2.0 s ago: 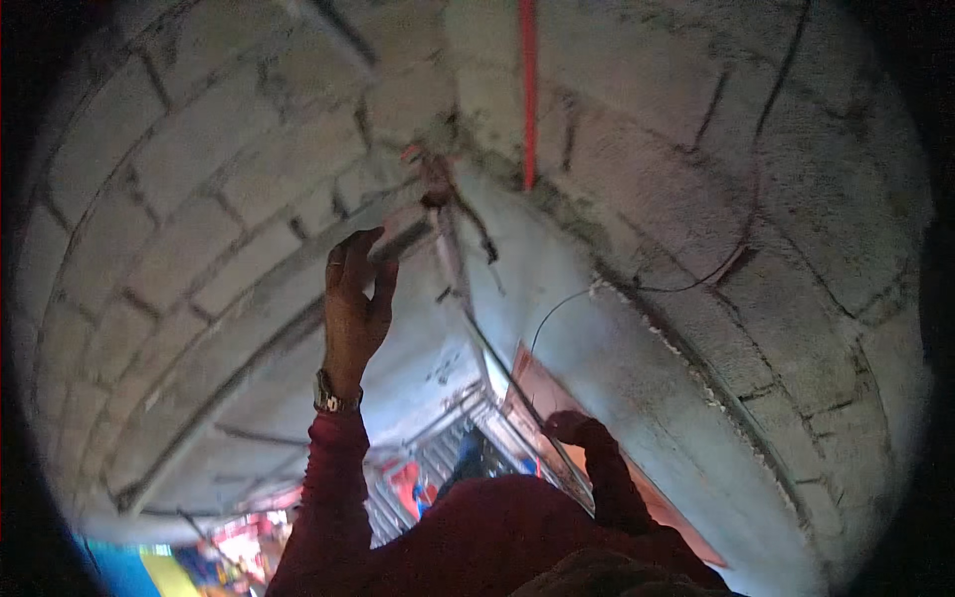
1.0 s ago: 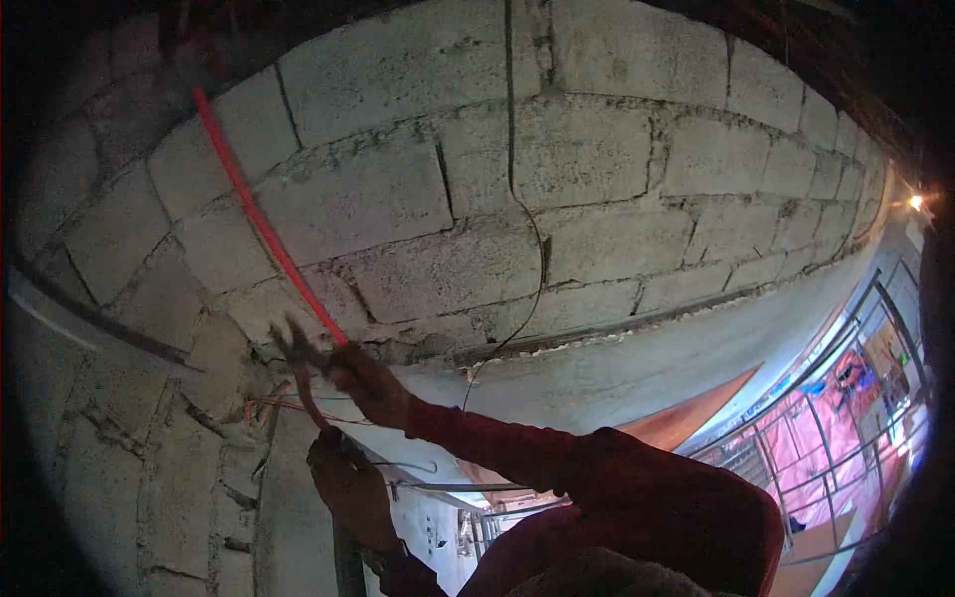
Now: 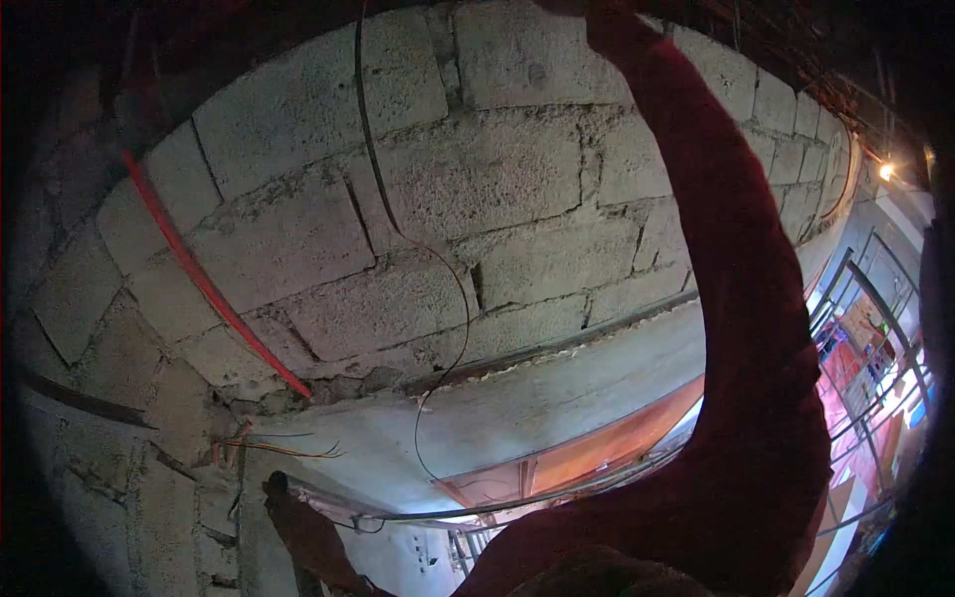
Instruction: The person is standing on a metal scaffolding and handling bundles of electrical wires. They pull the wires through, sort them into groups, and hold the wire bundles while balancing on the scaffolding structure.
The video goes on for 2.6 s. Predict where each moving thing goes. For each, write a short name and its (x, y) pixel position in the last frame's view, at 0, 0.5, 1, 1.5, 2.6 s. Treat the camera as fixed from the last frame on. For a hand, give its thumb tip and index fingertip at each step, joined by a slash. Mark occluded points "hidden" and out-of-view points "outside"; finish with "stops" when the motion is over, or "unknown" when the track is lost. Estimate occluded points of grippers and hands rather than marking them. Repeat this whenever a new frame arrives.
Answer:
right hand: outside outside (371, 59)/(354, 32) (241, 58)/(246, 46) outside

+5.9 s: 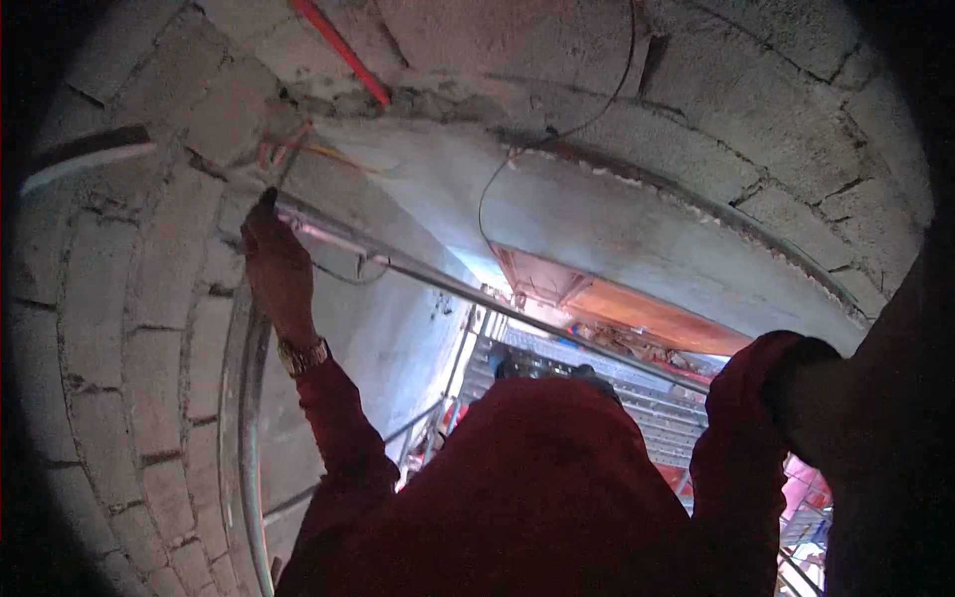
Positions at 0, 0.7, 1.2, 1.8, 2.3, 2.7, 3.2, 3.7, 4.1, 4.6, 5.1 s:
red and black wire bundle: (331, 275) (328, 273) (325, 272) (194, 183) (355, 114) (538, 222) (649, 234) (694, 322) (690, 347) (707, 380) (725, 409)
left hand: (275, 223)/(265, 200) (280, 220)/(269, 198) (274, 224)/(263, 199) (169, 226)/(159, 195) (336, 131)/(354, 106) (489, 218)/(496, 218) (585, 241)/(573, 250) (661, 314)/(650, 318) (674, 346)/(668, 349) (683, 360)/(671, 361) (700, 397)/(682, 398)

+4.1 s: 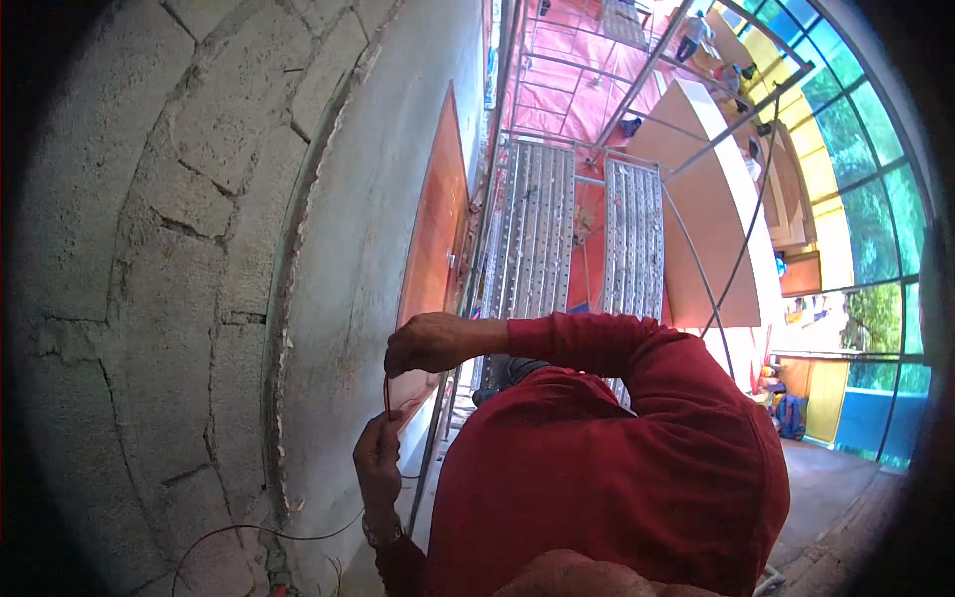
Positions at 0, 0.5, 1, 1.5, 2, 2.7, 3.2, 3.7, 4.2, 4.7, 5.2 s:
red and black wire bundle: (388, 397) (421, 358) (455, 311) (490, 197) (544, 147) (578, 105) (578, 74) (584, 39) (590, 35) (579, 31) (594, 10)
left hand: (388, 427)/(395, 420) (409, 383)/(415, 388) (446, 346)/(452, 365) (492, 231)/(508, 245) (543, 163)/(563, 170) (556, 104)/(565, 118) (567, 64)/(570, 82) (589, 34)/(586, 43) (576, 17)/(572, 26) (575, 24)/(573, 31) (594, 4)/(591, 8)
right hand: (399, 380)/(394, 379) (451, 352)/(440, 347) (493, 285)/(487, 277) (530, 223)/(520, 207) (560, 189)/(557, 159) (607, 127)/(599, 124) (591, 92)/(593, 82) (585, 54)/(586, 42) (647, 7)/outside outside outside

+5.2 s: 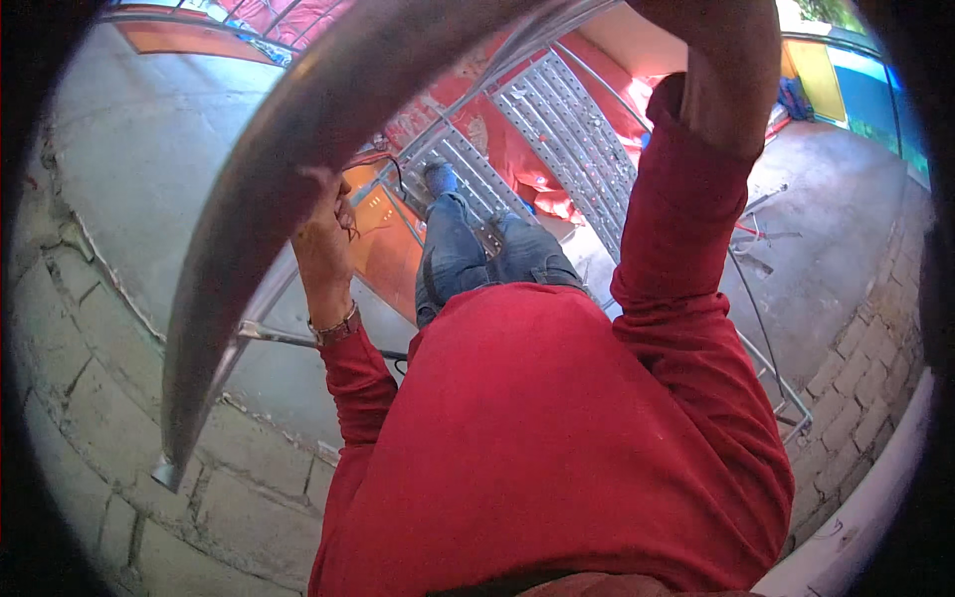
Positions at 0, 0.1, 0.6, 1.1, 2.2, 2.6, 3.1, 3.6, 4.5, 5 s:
red and black wire bundle: (363, 185) (372, 187) (421, 196) (476, 209) (452, 58) (450, 86) (459, 123) (473, 165) (486, 173) (460, 161)
left hand: (339, 159)/(350, 182) (340, 148)/(350, 168) (395, 189)/(405, 198) (460, 210)/(469, 222) (394, 111)/(418, 128) (412, 101)/(422, 92) (409, 105)/(420, 123) (431, 170)/(417, 168) (441, 195)/(432, 199) (439, 173)/(430, 179)

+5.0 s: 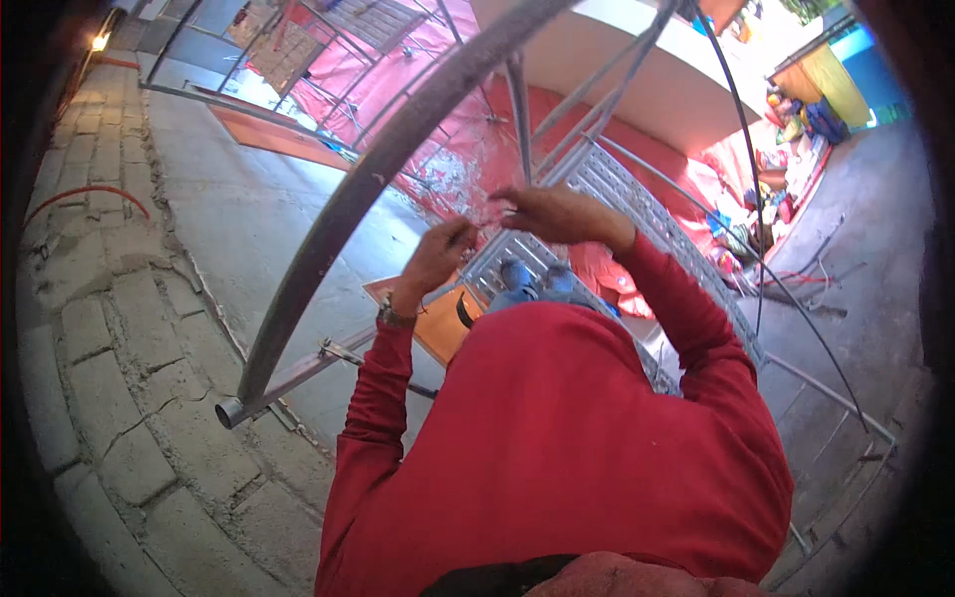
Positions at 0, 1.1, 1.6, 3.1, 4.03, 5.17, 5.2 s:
red and black wire bundle: (486, 222) (462, 193) (452, 210) (511, 243) (609, 237) (761, 303) (773, 320)
left hand: (474, 233)/(470, 240) (408, 169)/(431, 179) (402, 181)/(438, 179) (525, 266)/(522, 243) (600, 252)/(584, 258) (738, 305)/(709, 302) (751, 318)/(721, 315)
right hand: (508, 224)/(501, 207) (482, 220)/(476, 220) (472, 236)/(463, 222) (512, 221)/(518, 223) (611, 231)/(609, 226) (798, 312)/(796, 276) (815, 325)/(820, 298)

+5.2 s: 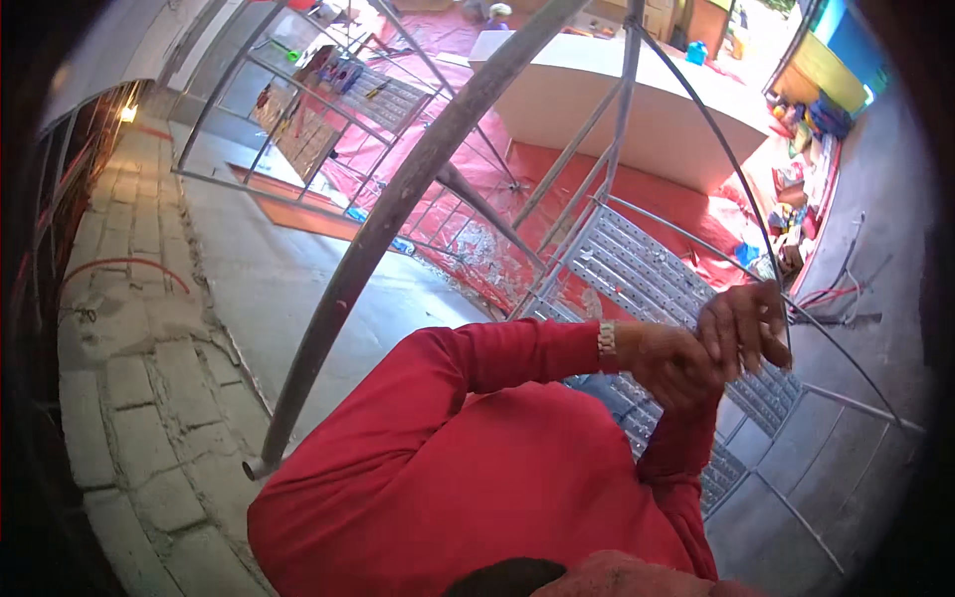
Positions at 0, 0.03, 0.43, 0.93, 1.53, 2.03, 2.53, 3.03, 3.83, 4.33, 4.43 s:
red and black wire bundle: (731, 363) (739, 382) (748, 379) (672, 297) (718, 322) (641, 301) (698, 323) (687, 332) (630, 359) (666, 479) (646, 486)
left hand: (709, 368)/(675, 370) (717, 382)/(683, 383) (723, 441)/(723, 429) (648, 306)/(645, 291) (690, 345)/(692, 369) (620, 325)/(622, 313) (688, 348)/(677, 369) (676, 359)/(678, 345) (627, 387)/(634, 368) (589, 340)/(589, 331) (576, 328)/(573, 321)
right hand: (778, 364)/(763, 329) (794, 377)/(787, 352) (792, 402)/(780, 400) (700, 274)/(677, 289) (759, 287)/(730, 310) (668, 267)/(653, 286) (750, 294)/(732, 303) (734, 282)/(710, 314) (643, 341)/(638, 331) (667, 473)/(660, 469) (643, 485)/(637, 481)

